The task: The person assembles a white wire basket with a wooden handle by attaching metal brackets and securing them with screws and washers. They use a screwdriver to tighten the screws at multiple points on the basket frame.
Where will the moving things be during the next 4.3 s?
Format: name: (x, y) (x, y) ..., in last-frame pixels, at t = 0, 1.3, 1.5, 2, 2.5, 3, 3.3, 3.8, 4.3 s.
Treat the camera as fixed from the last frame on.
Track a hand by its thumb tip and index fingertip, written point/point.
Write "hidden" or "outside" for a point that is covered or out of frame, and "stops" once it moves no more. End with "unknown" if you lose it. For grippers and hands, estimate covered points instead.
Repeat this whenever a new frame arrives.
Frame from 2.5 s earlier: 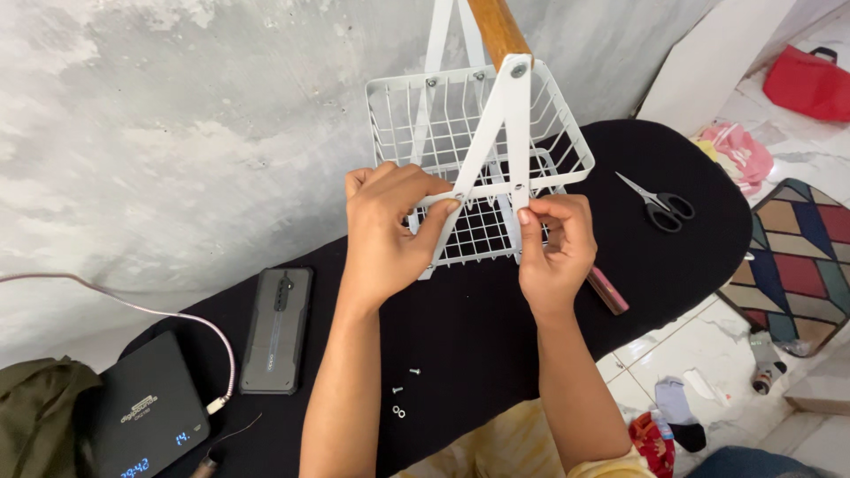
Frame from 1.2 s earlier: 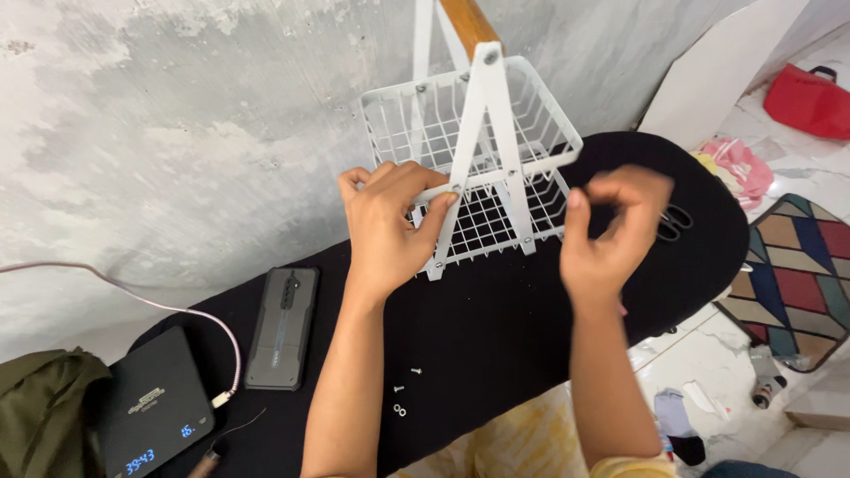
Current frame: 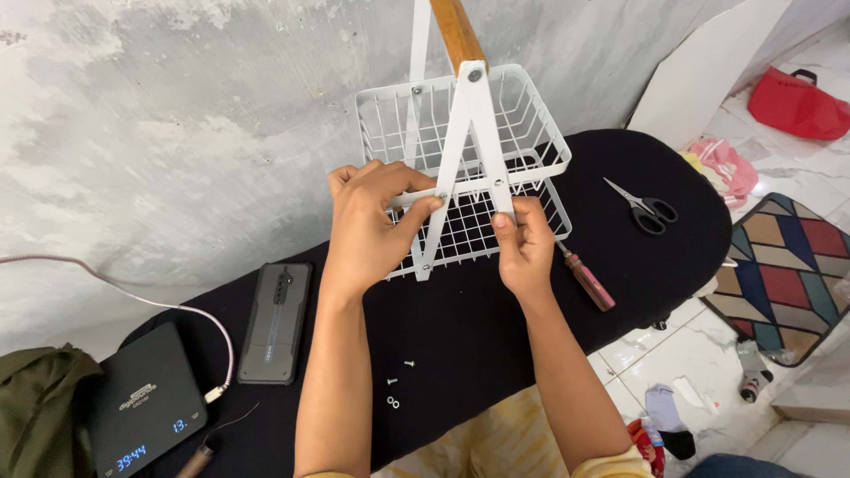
small silver screw: (409, 362) (409, 362) (409, 362) (409, 362) (408, 339) (460, 198) (450, 197) (458, 193) (465, 190)
right hand: (498, 214)/(498, 213) (501, 214)/(502, 213) (501, 226)/(512, 214) (406, 373)/(393, 341) (413, 337)/(411, 331) (458, 200)/(465, 194) (450, 196)/(457, 194) (460, 191)/(470, 193) (470, 189)/(482, 199)

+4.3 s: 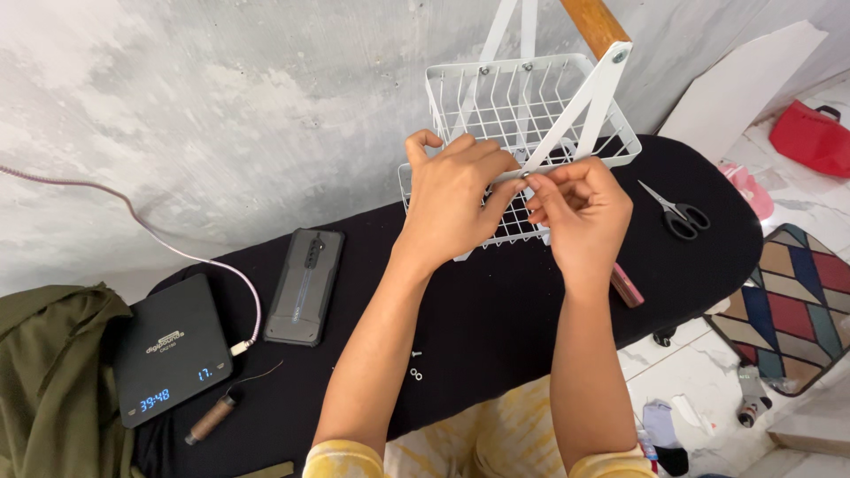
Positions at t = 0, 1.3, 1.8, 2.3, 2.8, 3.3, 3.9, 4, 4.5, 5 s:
right hand: (535, 172)/(546, 183) (416, 382)/(407, 369) (584, 234)/(589, 244) (524, 164)/(523, 159) (530, 184)/(527, 179) (532, 184)/(533, 177) (512, 176)/(528, 190) (511, 176)/(529, 189) (522, 155)/(522, 156) (542, 273)/(544, 269)

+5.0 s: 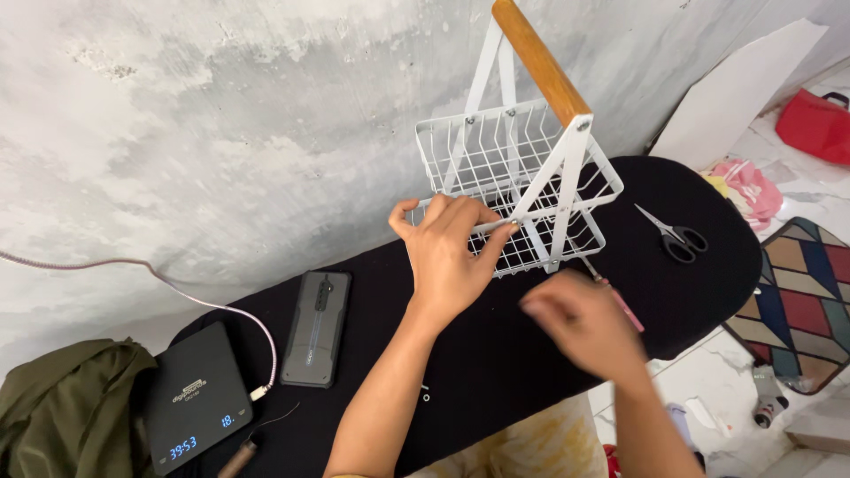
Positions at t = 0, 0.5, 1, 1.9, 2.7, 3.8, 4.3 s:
right hand: (533, 305)/(535, 300) (481, 309)/(478, 290) (609, 179)/(611, 171) (520, 226)/(519, 222) (512, 227)/(516, 222) (508, 208)/(520, 224) (506, 192)/(527, 217)

